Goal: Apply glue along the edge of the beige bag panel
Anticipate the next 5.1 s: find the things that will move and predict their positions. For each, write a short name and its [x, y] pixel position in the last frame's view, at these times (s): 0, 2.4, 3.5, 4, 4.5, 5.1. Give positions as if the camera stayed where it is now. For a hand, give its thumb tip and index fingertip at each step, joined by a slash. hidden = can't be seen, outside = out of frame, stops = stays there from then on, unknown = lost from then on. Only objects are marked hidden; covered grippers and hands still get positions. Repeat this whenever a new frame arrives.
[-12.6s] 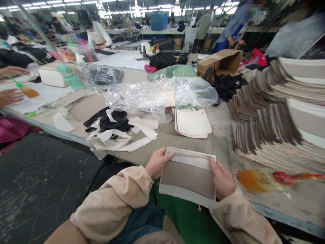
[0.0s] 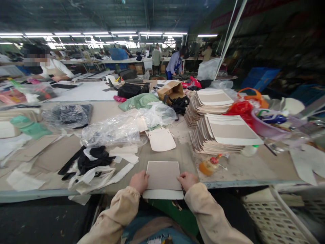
white bag panel: [163, 194] [179, 198] [174, 207] [165, 209] [165, 221] [163, 227]
beige rectangular sheet: [164, 176] [170, 186] [171, 194] [163, 199] [163, 209] [162, 216]
left hand: [148, 174]/[146, 179] [157, 193]/[152, 191] [156, 195]/[159, 191] [149, 200]/[150, 194] [150, 202]/[153, 196] [150, 189]/[150, 195]
right hand: [179, 177]/[179, 179] [193, 176]/[196, 186] [191, 182]/[189, 186] [191, 188]/[185, 185] [185, 189]/[181, 191] [182, 192]/[178, 194]

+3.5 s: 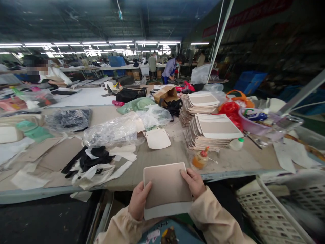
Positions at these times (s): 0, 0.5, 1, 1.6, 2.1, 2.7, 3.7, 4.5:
white bag panel: [167, 191] [159, 195] [159, 205] [158, 210] [157, 212] [156, 213] [161, 174] [160, 177]
beige rectangular sheet: [167, 186] [159, 190] [159, 199] [158, 205] [157, 207] [156, 209] [161, 170] [161, 174]
amber glue bottle with red nozzle: [200, 160] [200, 160] [200, 160] [200, 160] [200, 160] [200, 160] [200, 160] [192, 159]
left hand: [152, 182]/[154, 181] [146, 188]/[147, 185] [147, 189]/[150, 186] [146, 178]/[146, 185] [144, 182]/[144, 187] [140, 185]/[142, 187] [146, 179]/[144, 176] [144, 177]/[149, 172]
right hand: [181, 171]/[180, 175] [182, 175]/[178, 175] [177, 178]/[174, 180] [174, 181]/[172, 183] [173, 182]/[170, 183] [169, 186]/[168, 185] [207, 170]/[218, 164] [187, 164]/[194, 152]

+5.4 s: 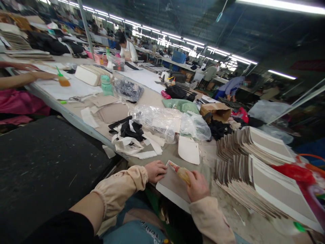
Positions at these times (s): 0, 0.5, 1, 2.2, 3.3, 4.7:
amber glue bottle with red nozzle: [184, 176] [185, 175] [208, 192] [186, 176] [194, 185] [208, 200]
right hand: [191, 181]/[185, 171] [193, 180]/[185, 172] [214, 197]/[207, 189] [192, 181]/[187, 173] [198, 190]/[195, 180] [211, 205]/[210, 195]

